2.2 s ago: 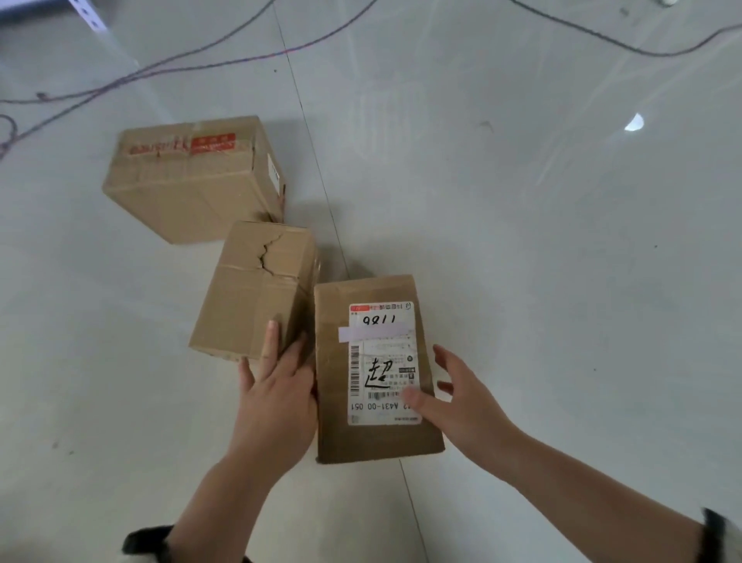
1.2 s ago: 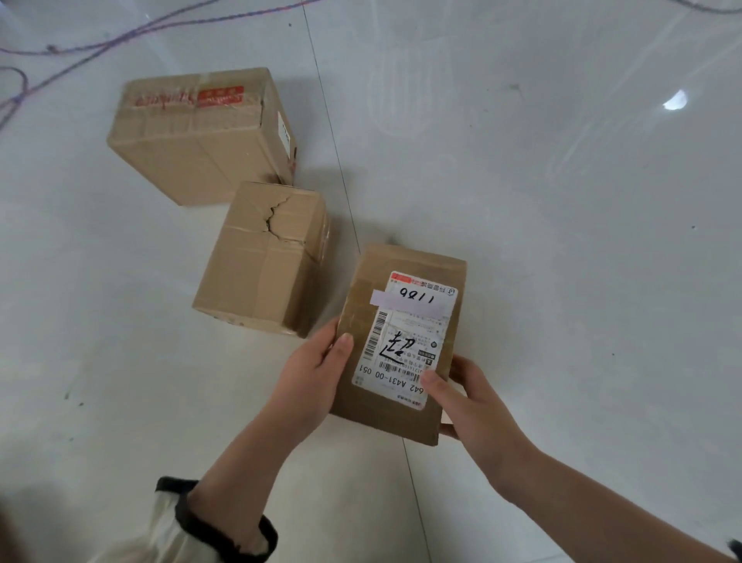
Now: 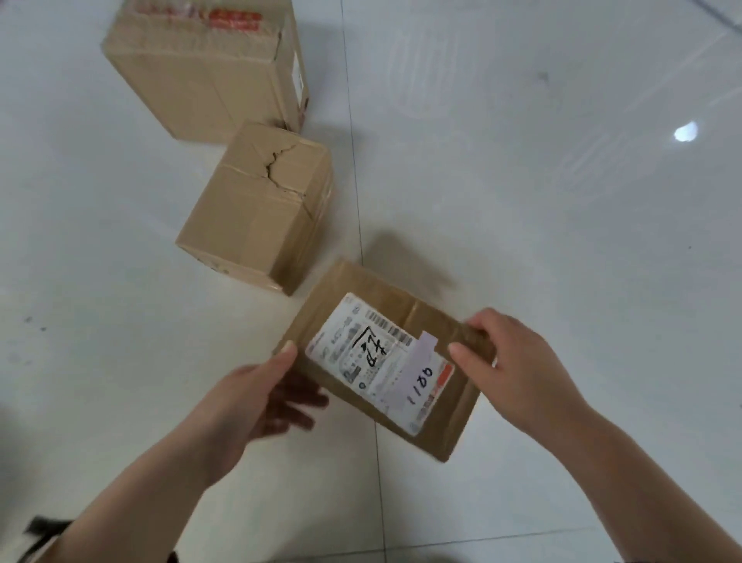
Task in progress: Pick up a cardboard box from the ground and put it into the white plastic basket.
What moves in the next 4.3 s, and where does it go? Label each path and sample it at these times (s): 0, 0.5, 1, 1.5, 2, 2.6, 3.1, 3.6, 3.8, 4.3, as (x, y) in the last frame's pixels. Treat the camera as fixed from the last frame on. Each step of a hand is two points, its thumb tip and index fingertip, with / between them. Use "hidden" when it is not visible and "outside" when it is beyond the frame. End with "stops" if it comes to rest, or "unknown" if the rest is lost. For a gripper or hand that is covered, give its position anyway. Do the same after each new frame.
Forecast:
small cardboard box labelled 1186: (385, 360) (393, 360) (401, 301) hidden hidden hidden hidden hidden hidden hidden
left hand: (297, 348)/(322, 392) (344, 352)/(349, 343) (334, 299)/(340, 290) unknown
right hand: (447, 342)/(457, 336) (428, 385)/(433, 367) (469, 348)/(439, 311) unknown

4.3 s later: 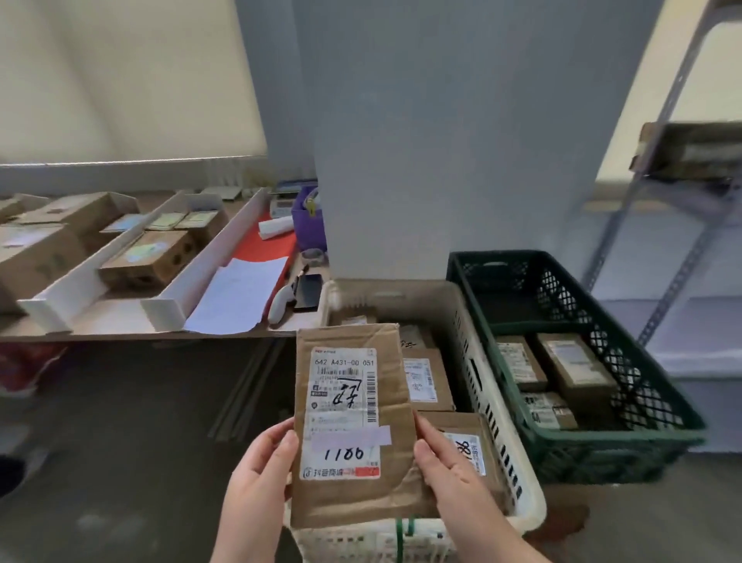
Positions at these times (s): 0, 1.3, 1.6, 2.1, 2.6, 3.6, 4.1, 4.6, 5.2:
small cardboard box labelled 1186: (357, 425) (414, 312) (412, 315) (412, 316) (412, 316) hidden hidden hidden hidden
left hand: (294, 432)/(307, 423) (397, 320)/(392, 317) (396, 317)/(390, 317) (380, 300)/(383, 297) (359, 319)/(364, 317) unknown
right hand: (410, 442)/(405, 415) (435, 323)/(431, 321) (433, 321)/(431, 321) (439, 292)/(439, 288) (414, 316)/(408, 311) outside unknown

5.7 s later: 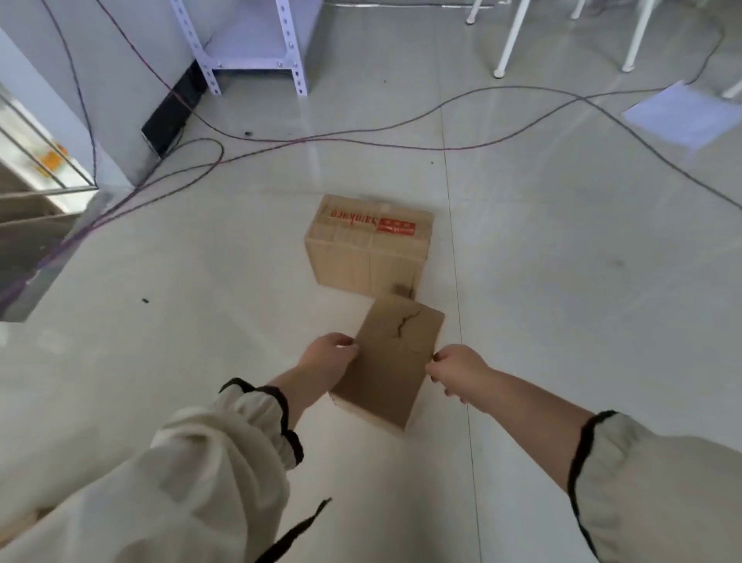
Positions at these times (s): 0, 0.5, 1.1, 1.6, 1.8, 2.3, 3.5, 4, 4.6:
cracked cardboard box labelled 7786: (388, 361) (393, 361) (430, 362) (418, 374) (412, 397) (425, 403) (399, 417) (402, 417) (437, 379)
left hand: (356, 342)/(355, 339) (344, 359)/(357, 361) (402, 363)/(393, 362) (399, 396)/(374, 359) (399, 406)/(381, 389) (413, 426)/(365, 441) (363, 415)/(361, 406) (358, 410)/(360, 396) (377, 368)/(388, 354)
right hand: (430, 369)/(430, 375) (427, 383)/(426, 383) (459, 351)/(445, 377) (460, 377)/(455, 388) (460, 426)/(458, 415) (462, 343)/(455, 325) (444, 458)/(445, 470) (433, 418)/(436, 391) (498, 376)/(477, 347)

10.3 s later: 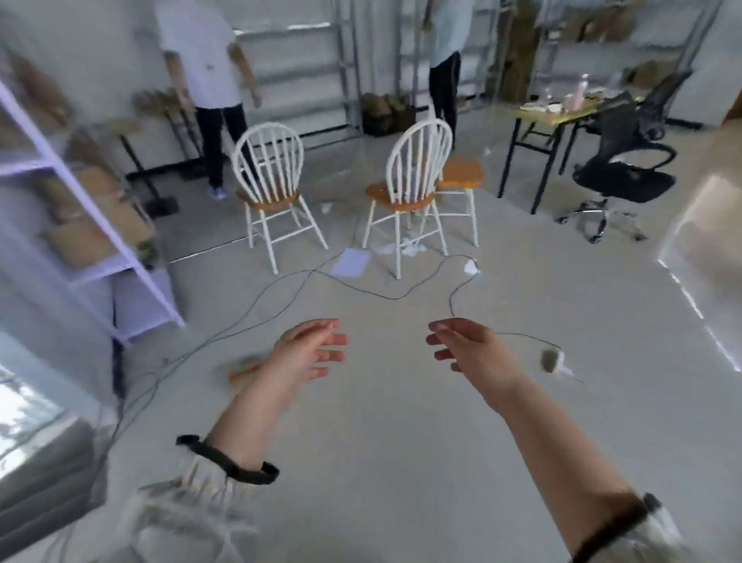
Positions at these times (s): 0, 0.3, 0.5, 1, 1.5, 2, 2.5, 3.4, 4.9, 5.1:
flat cardboard box labelled A34: hidden outside outside outside outside outside (210, 551) (207, 556) (200, 546) (193, 533)
left hand: (334, 326)/(343, 324) (166, 362)/(179, 358) (97, 430)/(114, 419) (70, 522)/(82, 513) (162, 545)/(161, 544) (198, 548)/(171, 558) outside/(202, 534) outside outside (180, 549)/(159, 562)
right hand: (438, 328)/(427, 329) (283, 315)/(281, 326) (229, 342)/(229, 353) (120, 443)/(121, 452) (175, 506)/(176, 510) (182, 547)/(181, 545) (194, 524)/(187, 511) (210, 523)/(210, 518) (217, 520)/(215, 522) (209, 507)/(211, 509)

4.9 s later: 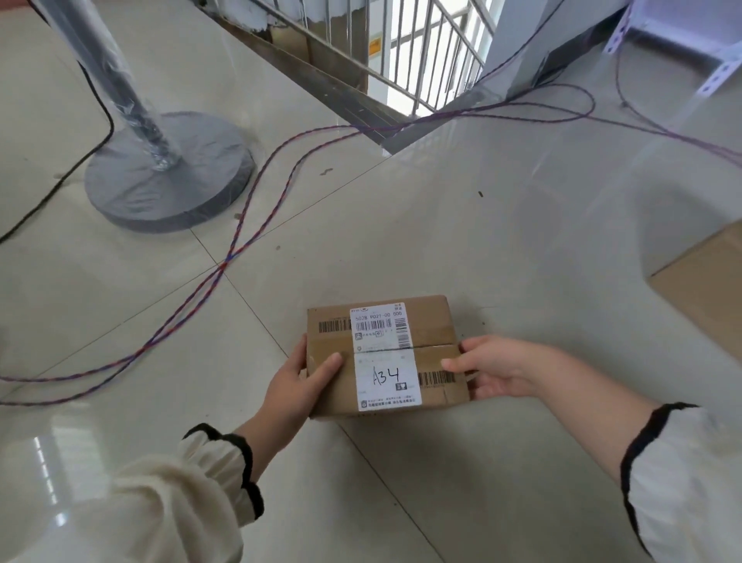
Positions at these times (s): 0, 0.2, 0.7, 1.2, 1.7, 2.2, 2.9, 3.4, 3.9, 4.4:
flat cardboard box labelled A34: (386, 355) (409, 333) hidden hidden hidden hidden hidden hidden hidden hidden
left hand: (346, 355)/(333, 329) (369, 325)/(339, 281) unknown
right hand: (441, 369)/(434, 364) (472, 344)/(466, 350) unknown

